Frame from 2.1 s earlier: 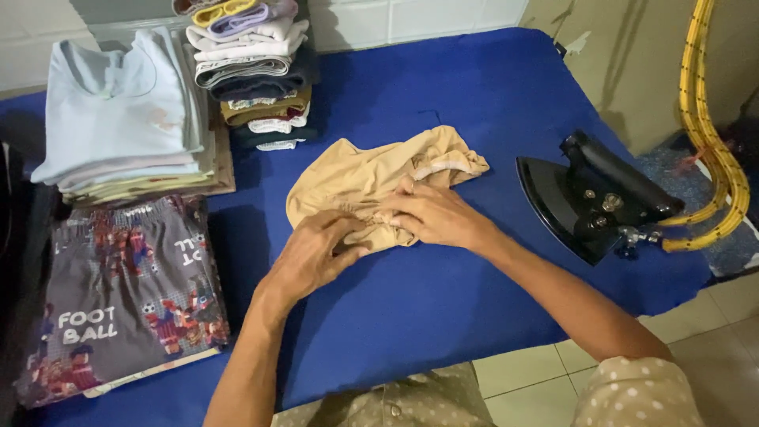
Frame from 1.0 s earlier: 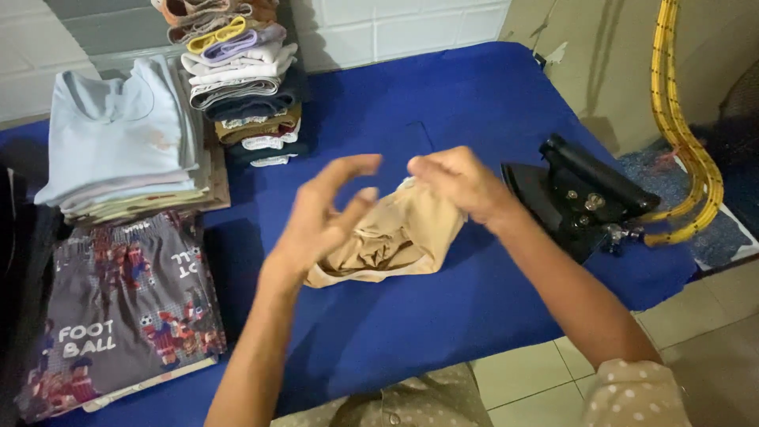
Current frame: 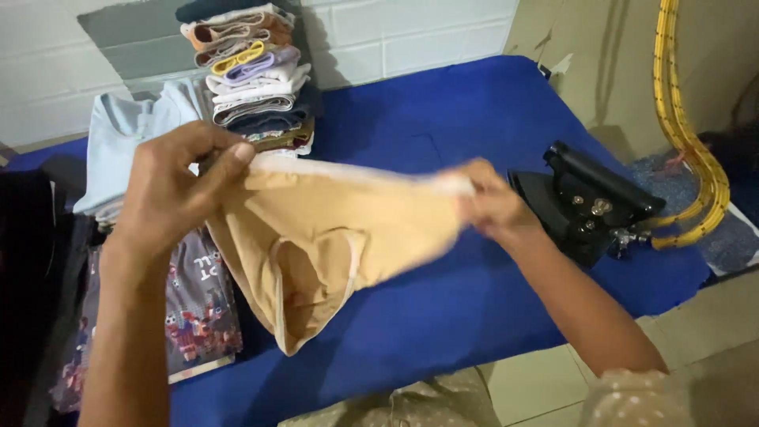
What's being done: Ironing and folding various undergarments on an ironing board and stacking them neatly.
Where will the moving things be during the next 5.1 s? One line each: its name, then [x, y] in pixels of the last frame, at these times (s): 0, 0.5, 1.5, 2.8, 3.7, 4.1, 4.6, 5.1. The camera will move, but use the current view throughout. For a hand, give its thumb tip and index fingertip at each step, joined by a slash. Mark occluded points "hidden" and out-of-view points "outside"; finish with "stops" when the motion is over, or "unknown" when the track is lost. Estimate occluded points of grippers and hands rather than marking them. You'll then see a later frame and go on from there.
beige underwear with white waistband: [332, 231] [421, 209] [382, 210] [403, 229] [381, 236] [367, 243] [369, 204] [399, 234]
black steam iron with yellow hose: [581, 204] [581, 204] [581, 204] [581, 204] [385, 168] [339, 205] [345, 271] [535, 215]
left hand: [249, 154]/[252, 150] [349, 322]/[380, 312] [191, 164]/[170, 152] [325, 335]/[326, 319] [321, 330]/[328, 309] [310, 330]/[326, 314] [284, 347]/[305, 333] [321, 349]/[333, 333]
right hand: [448, 206]/[443, 189] [468, 97]/[489, 118] [598, 124]/[603, 123] [552, 215]/[556, 190] [364, 142]/[389, 140] [326, 194]/[341, 185] [316, 270]/[323, 250] [511, 180]/[531, 184]

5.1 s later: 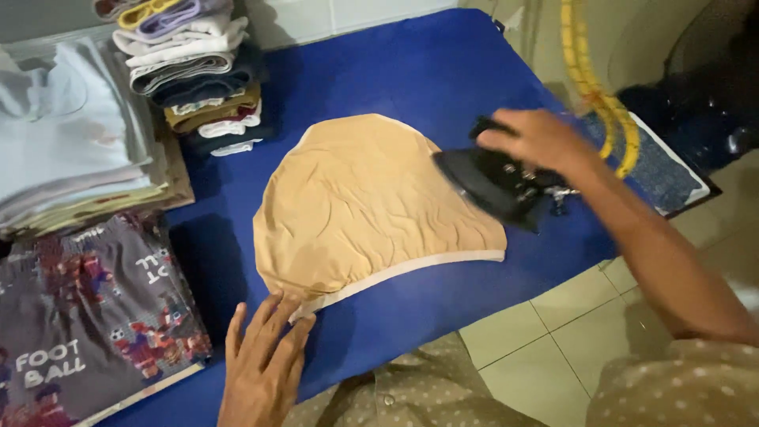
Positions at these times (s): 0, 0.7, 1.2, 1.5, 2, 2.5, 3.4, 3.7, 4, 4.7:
beige underwear with white waistband: [368, 208] [376, 206] [388, 192] [383, 225] [385, 224] [374, 212] [376, 200] [367, 194] [366, 189] [398, 178]
black steam iron with yellow hose: [504, 176] [564, 154] stops
left hand: [297, 340]/[308, 321] [288, 318]/[302, 297] [154, 140]/[149, 122] [240, 133]/[240, 142] [279, 228]/[262, 221] [289, 232]/[276, 222] [310, 253]/[314, 252] [296, 191]/[297, 170] [268, 198]/[253, 190] [372, 171]/[372, 160]
right hand: [477, 141]/[496, 145] [504, 254]/[493, 247] [652, 5]/[656, 34] [494, 73]/[495, 82] [433, 337]/[422, 305] [400, 215]/[395, 207] [454, 206]/[446, 205] [415, 147]/[404, 138] [377, 210]/[357, 184] [440, 163]/[419, 146]

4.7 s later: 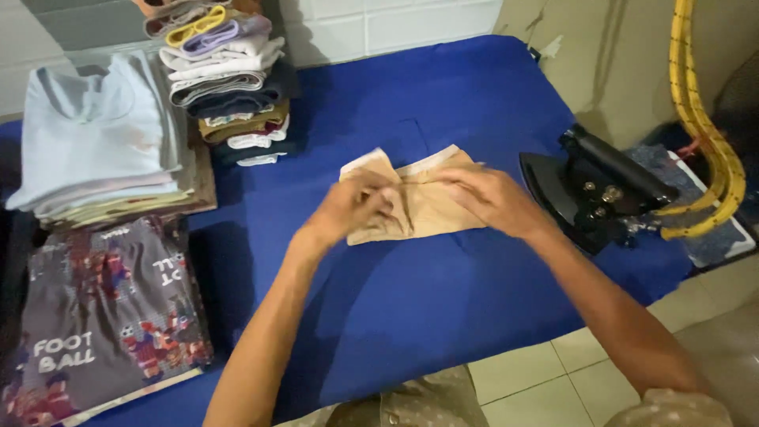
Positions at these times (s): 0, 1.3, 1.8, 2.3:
beige underwear with white waistband: [413, 202] [394, 206] [379, 209] [381, 213]
left hand: [385, 196]/[386, 185] [351, 221]/[354, 213] [363, 234]/[368, 212] [358, 241]/[364, 225]
right hand: [452, 194]/[433, 176] [424, 181]/[432, 143] [370, 152]/[356, 143] [371, 194]/[369, 183]

